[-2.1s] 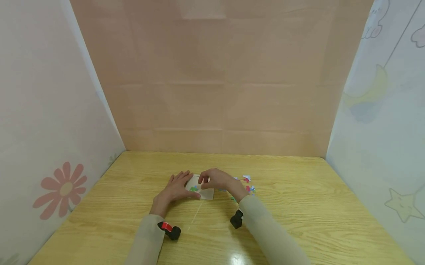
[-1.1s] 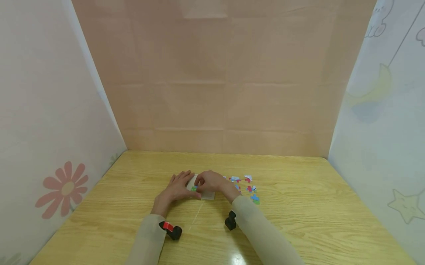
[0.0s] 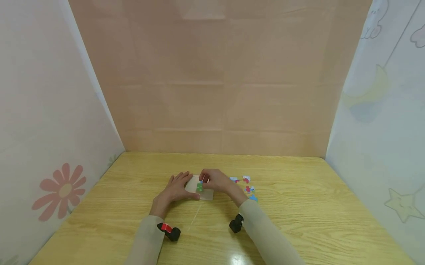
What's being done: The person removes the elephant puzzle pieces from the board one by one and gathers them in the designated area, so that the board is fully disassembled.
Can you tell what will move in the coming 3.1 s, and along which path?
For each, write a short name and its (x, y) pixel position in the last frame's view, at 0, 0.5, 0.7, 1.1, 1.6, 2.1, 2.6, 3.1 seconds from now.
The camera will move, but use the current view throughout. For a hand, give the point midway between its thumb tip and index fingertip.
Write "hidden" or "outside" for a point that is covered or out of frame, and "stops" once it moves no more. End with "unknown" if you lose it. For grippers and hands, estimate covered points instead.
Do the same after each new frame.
green corner puzzle piece: (200, 187) (207, 187) (210, 188) (214, 188) (219, 190) (222, 194) (224, 196) hidden
right hand: (204, 186) (211, 186) (213, 187) (219, 187) (224, 190) (226, 192) (228, 195) unknown

